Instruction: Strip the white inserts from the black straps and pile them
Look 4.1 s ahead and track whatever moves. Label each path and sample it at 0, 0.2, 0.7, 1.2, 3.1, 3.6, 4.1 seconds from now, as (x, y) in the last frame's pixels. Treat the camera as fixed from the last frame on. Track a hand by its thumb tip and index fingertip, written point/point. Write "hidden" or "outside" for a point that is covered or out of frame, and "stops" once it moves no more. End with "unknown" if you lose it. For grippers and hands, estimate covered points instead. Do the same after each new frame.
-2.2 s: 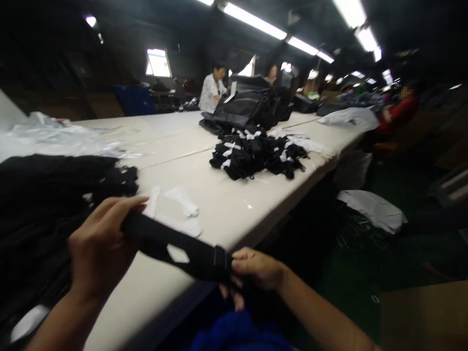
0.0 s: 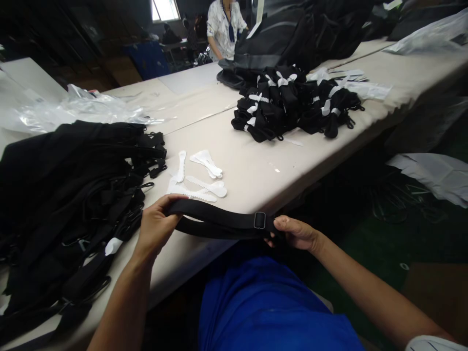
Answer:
black strap with buckle: (223, 219) (214, 222) (215, 218) (246, 233) (269, 219) (229, 183) (116, 166)
left hand: (184, 210)/(187, 199) (183, 199)/(188, 199) (179, 205)/(176, 190) (214, 251)/(223, 227) (280, 220)/(272, 183) unknown
right hand: (275, 223)/(273, 237) (271, 237)/(267, 248) (258, 223)/(253, 231) (299, 215)/(293, 222) unknown

